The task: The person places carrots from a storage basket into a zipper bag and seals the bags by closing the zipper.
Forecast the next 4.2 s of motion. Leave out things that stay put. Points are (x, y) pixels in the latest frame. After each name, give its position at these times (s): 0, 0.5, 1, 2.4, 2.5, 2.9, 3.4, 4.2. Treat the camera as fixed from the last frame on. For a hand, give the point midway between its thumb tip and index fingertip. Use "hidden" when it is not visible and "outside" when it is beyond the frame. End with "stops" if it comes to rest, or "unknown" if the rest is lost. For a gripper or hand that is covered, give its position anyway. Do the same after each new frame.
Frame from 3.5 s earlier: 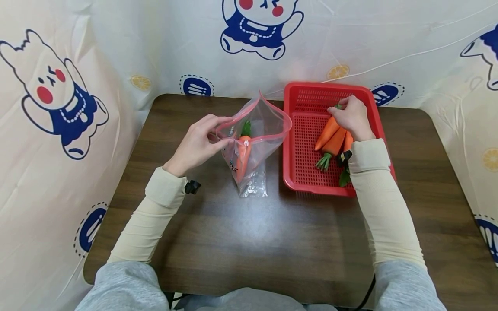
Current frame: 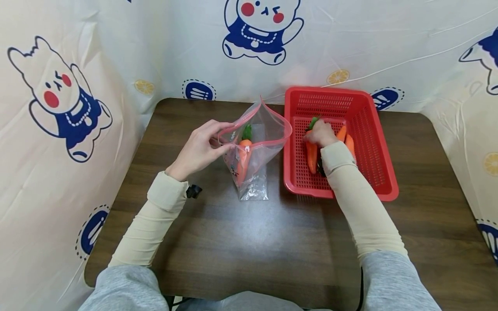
carrot with broad green leaves: (311, 151) (311, 153) (310, 153) (309, 153) (309, 152) (309, 146) (310, 138) (311, 130)
right hand: (303, 134) (301, 138) (300, 138) (298, 137) (297, 136) (298, 128) (299, 120) (301, 111)

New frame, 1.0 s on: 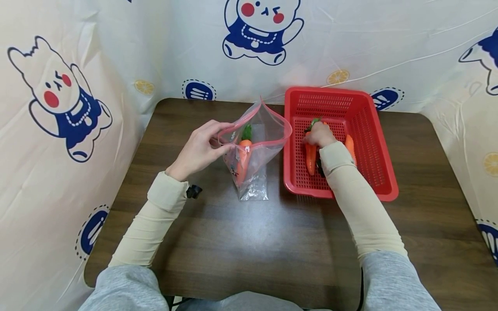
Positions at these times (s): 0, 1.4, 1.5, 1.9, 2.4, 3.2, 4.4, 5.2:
carrot with broad green leaves: (310, 153) (309, 153) (309, 152) (309, 147) (310, 138) (311, 130) (314, 107) (298, 98)
right hand: (300, 139) (298, 137) (297, 136) (298, 128) (299, 120) (301, 111) (310, 83) (300, 72)

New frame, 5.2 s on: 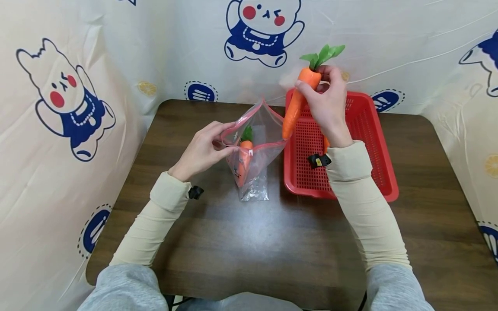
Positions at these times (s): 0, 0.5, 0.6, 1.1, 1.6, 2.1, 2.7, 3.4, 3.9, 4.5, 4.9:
carrot with broad green leaves: (299, 98) (291, 98) (289, 98) (282, 102) (276, 105) (268, 110) (263, 118) (254, 138) (250, 149) stops
right hand: (300, 73) (292, 74) (290, 75) (282, 79) (276, 85) (270, 92) (263, 102) (256, 114) (276, 103) (304, 95) (317, 97)

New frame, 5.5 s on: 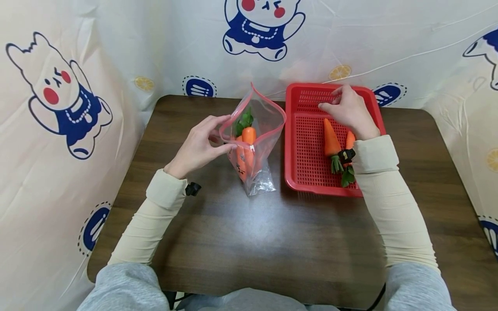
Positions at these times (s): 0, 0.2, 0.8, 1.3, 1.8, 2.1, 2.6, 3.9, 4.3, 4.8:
right hand: (321, 98) (323, 101) (323, 111) (323, 125) (323, 130) (322, 132) (322, 133) (322, 141) stops

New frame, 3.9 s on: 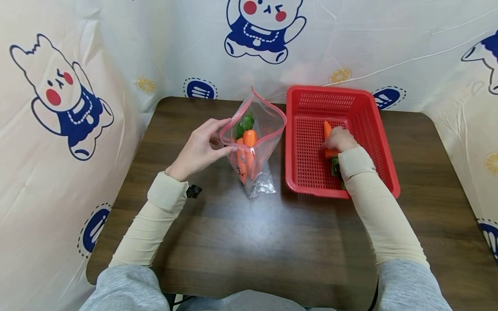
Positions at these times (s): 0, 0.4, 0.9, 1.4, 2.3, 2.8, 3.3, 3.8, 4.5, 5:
long carrot with short green stalks: (331, 143) (331, 142) (330, 142) (330, 141) (327, 134) (328, 128) (329, 126) (328, 122) (329, 117) (331, 111)
right hand: (322, 143) (322, 143) (321, 143) (322, 142) (319, 135) (319, 129) (320, 127) (319, 124) (320, 117) (321, 111)

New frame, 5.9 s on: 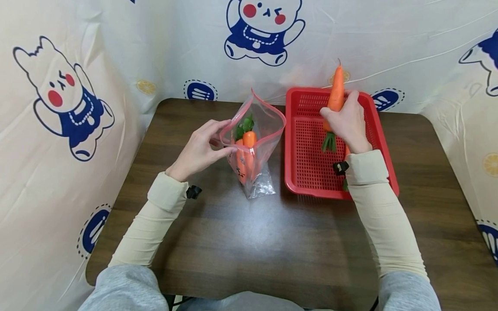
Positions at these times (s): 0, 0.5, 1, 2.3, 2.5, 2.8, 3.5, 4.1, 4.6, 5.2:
long carrot with short green stalks: (335, 101) (338, 95) (338, 90) (334, 79) (332, 78) (327, 76) (313, 73) (297, 77) (283, 82) (274, 88)
right hand: (327, 99) (329, 94) (330, 90) (326, 78) (323, 77) (318, 75) (303, 74) (287, 76) (274, 82) (265, 89)

